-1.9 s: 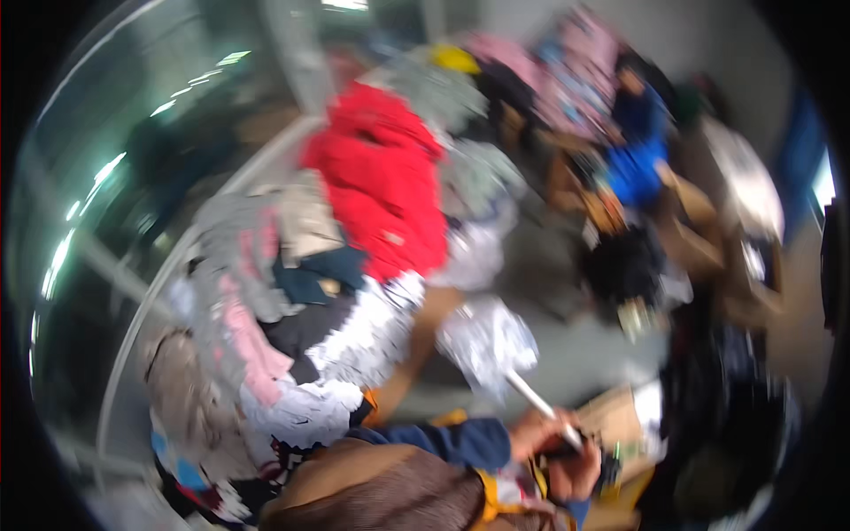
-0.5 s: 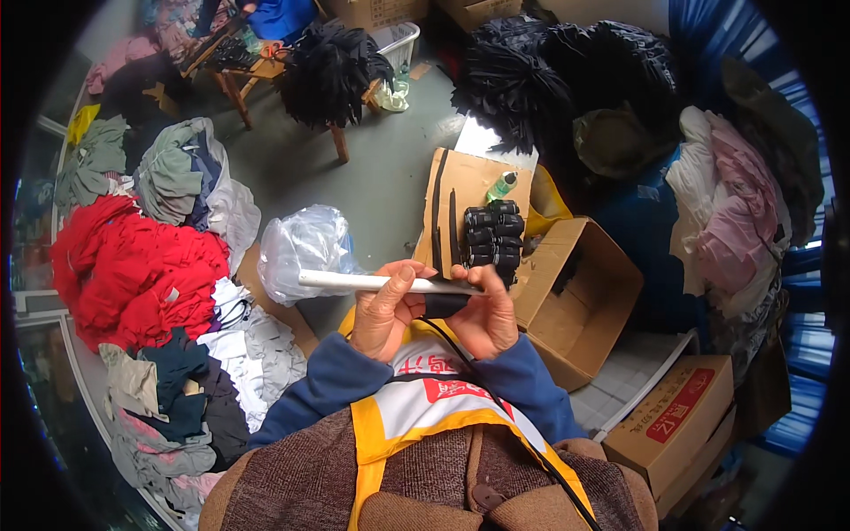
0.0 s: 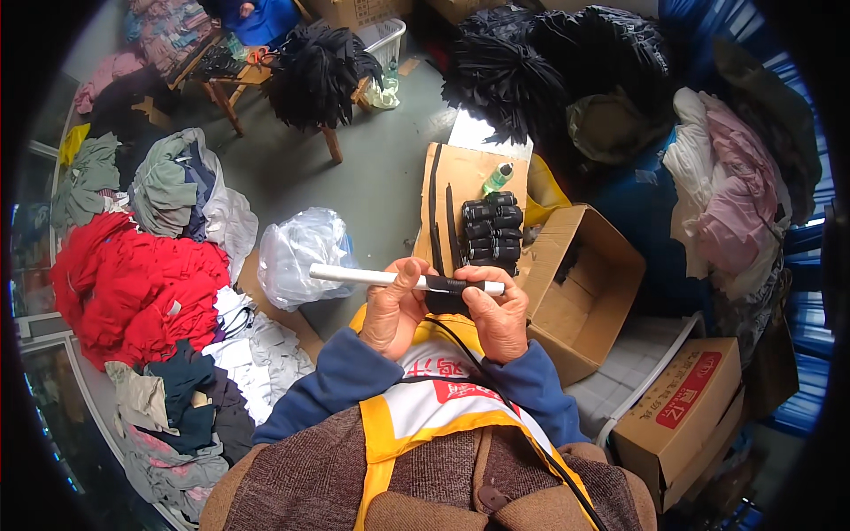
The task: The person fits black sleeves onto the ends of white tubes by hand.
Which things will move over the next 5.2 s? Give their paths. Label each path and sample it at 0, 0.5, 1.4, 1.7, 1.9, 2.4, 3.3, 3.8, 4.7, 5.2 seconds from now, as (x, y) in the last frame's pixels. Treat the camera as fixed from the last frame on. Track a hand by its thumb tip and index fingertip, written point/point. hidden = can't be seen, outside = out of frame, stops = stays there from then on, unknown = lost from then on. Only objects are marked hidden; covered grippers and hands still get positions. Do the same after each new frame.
white tube: (405, 280) (411, 288) (414, 293) (417, 297) (417, 297) (424, 295) (424, 306) (410, 296) (404, 300) (405, 289)
black fabric sleeve: (449, 292) (457, 296) (459, 302) (461, 305) (462, 305) (462, 308) (466, 314) (462, 299) (464, 295) (463, 291)
left hand: (406, 263)/(421, 260) (444, 292)/(444, 277) (445, 304)/(438, 282) (445, 308)/(446, 285) (450, 307)/(452, 293) (446, 308)/(447, 296) (448, 306)/(448, 294) (447, 301)/(441, 282) (449, 301)/(435, 283) (450, 292)/(442, 273)
right hand: (467, 291)/(469, 273) (469, 291)/(472, 276) (472, 300)/(481, 279) (473, 305)/(481, 284) (478, 305)/(485, 282) (473, 317)/(480, 296) (478, 325)/(493, 313) (486, 291)/(473, 271) (488, 282)/(474, 268) (489, 279)/(487, 264)

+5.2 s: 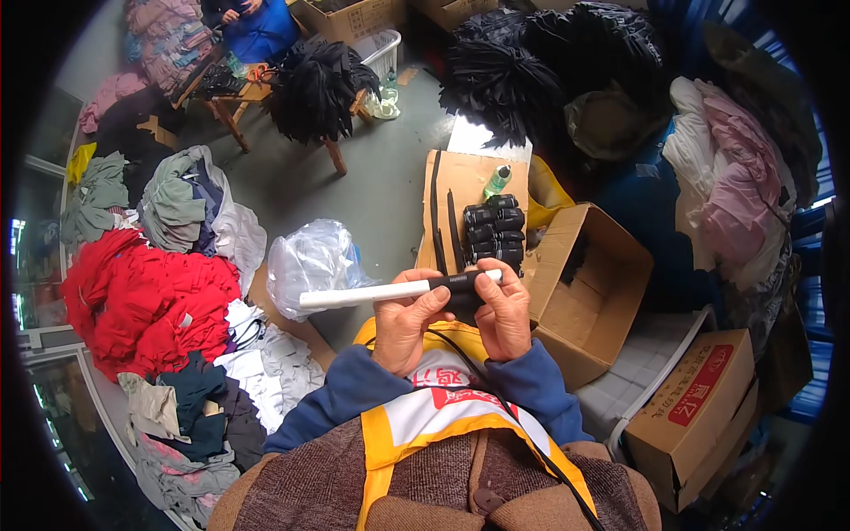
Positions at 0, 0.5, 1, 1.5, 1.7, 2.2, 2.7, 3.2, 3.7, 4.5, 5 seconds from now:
right hand: (484, 276)/(482, 262) (470, 285)/(472, 267) (476, 284)/(467, 275) (483, 276)/(476, 266) (472, 284)/(460, 273) (478, 285)/(462, 275) (475, 280)/(475, 271) (470, 280)/(464, 276) (462, 289)/(475, 273) (465, 295)/(464, 261) (465, 289)/(466, 273)

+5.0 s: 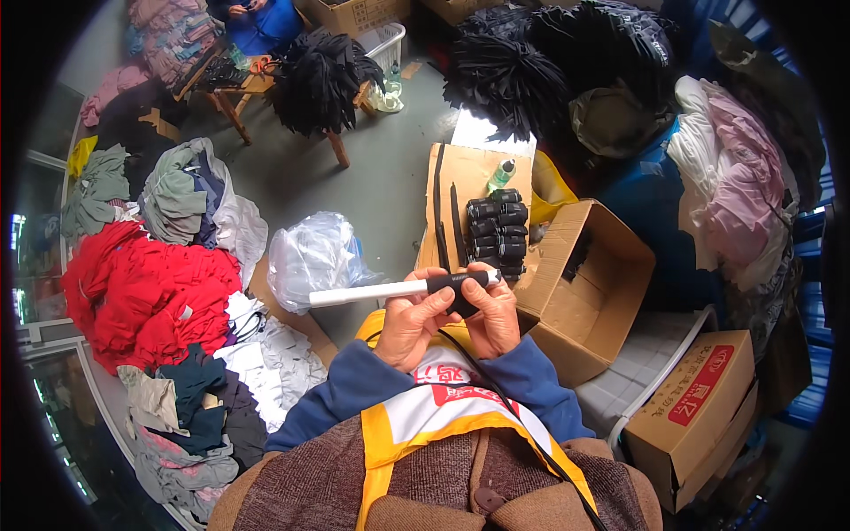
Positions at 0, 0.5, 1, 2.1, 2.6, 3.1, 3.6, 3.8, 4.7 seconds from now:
right hand: (470, 281)/(470, 265) (467, 280)/(468, 267) (470, 278)/(467, 267) (461, 281)/(465, 273) (455, 286)/(456, 275) (458, 288)/(459, 272) stops

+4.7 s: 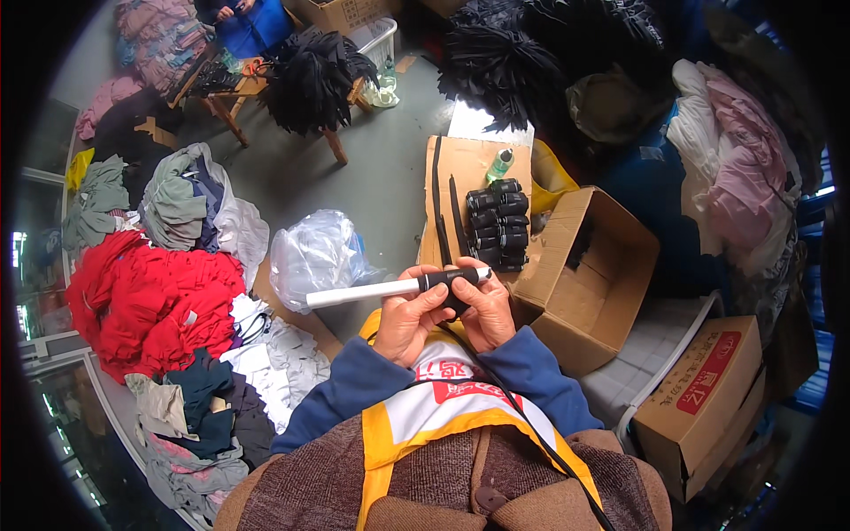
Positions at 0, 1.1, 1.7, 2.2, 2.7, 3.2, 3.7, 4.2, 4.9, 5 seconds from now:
white tube: (398, 287) (400, 287) (391, 279) (386, 272) (388, 274) (396, 271) (388, 281) (389, 282) (390, 277) (396, 276)
left hand: (443, 288)/(436, 268) (441, 294)/(433, 273) (431, 283)/(431, 275) (427, 281)/(428, 273) (430, 280)/(430, 273) (433, 286)/(430, 271) (429, 287)/(422, 269) (431, 288)/(425, 270) (421, 280)/(421, 271) (427, 280)/(427, 271)
right hand: (460, 277)/(462, 259) (462, 278)/(464, 268) (448, 287)/(458, 266) (441, 297)/(454, 277) (447, 286)/(450, 270) (454, 283)/(457, 269) (486, 264)/(485, 250) (469, 268)/(472, 262) (482, 265)/(486, 250) (456, 274)/(457, 255)

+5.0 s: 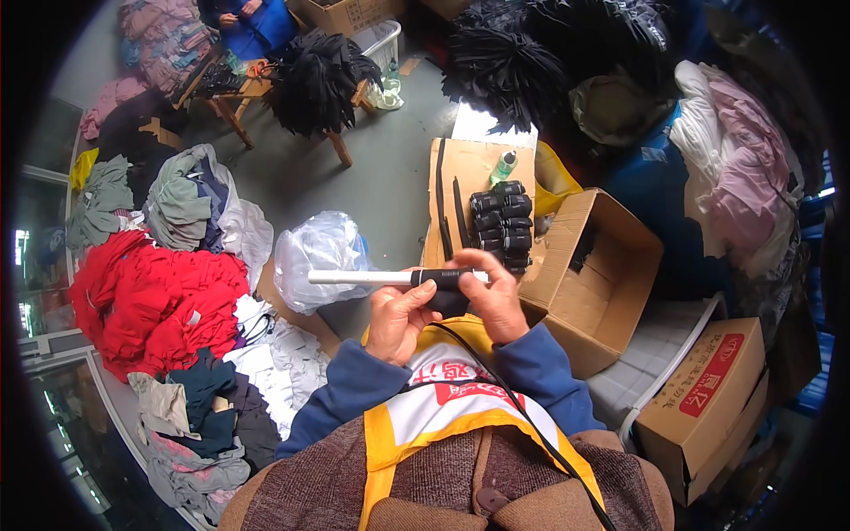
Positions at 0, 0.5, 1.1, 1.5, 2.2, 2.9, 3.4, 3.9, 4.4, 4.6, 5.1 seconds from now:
white tube: (398, 277) (399, 287) (441, 275) (445, 265) (439, 253) (454, 295) (470, 250) (468, 254) (461, 280) (461, 279) (453, 273)
black fabric sleeve: (444, 287) (458, 286) (493, 291) (496, 268) (488, 269) (502, 297) (517, 274) (514, 274) (513, 275) (513, 282) (505, 282)
left hand: (430, 281)/(430, 272) (450, 295)/(444, 265) (493, 293)/(487, 273) (488, 269)/(487, 257) (484, 273)/(477, 255) (496, 306)/(492, 288) (504, 273)/(503, 266) (508, 277)/(504, 258) (511, 285)/(495, 259) (511, 291)/(497, 265) (498, 287)/(489, 259)
right hand: (459, 276)/(460, 256) (471, 286)/(468, 264) (506, 277)/(502, 274) (496, 260)/(496, 249) (500, 259)/(497, 246) (511, 294)/(513, 279) (534, 263)/(535, 252) (528, 271)/(533, 256) (539, 267)/(537, 250) (527, 276)/(525, 258) (521, 279)/(528, 262)

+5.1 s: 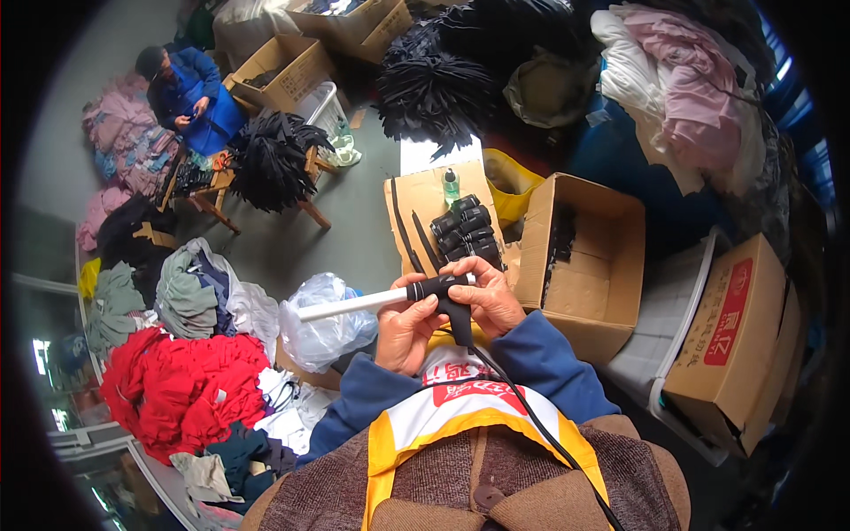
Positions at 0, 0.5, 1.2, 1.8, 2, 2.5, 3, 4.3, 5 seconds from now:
white tube: (388, 297) (391, 309) (398, 324) (393, 325) (392, 318) (373, 322) (443, 346) (426, 280) (379, 305)
black fabric sleeve: (441, 292) (443, 299) (449, 310) (446, 316) (449, 318) (427, 293) (472, 287) (455, 287) (420, 319)
left hand: (432, 299)/(421, 276) (439, 308)/(426, 285) (440, 319)/(429, 299) (437, 322)/(424, 303) (434, 316)/(426, 299) (410, 310)/(398, 296) (470, 318)/(477, 309) (447, 300)/(437, 292) (404, 322)/(398, 325)
right hand: (454, 285)/(460, 267) (454, 283)/(451, 274) (461, 289)/(454, 286) (460, 284)/(448, 290) (459, 294)/(455, 295) (476, 279)/(461, 280) (484, 268)/(465, 272) (445, 282)/(443, 272) (427, 303)/(423, 298)

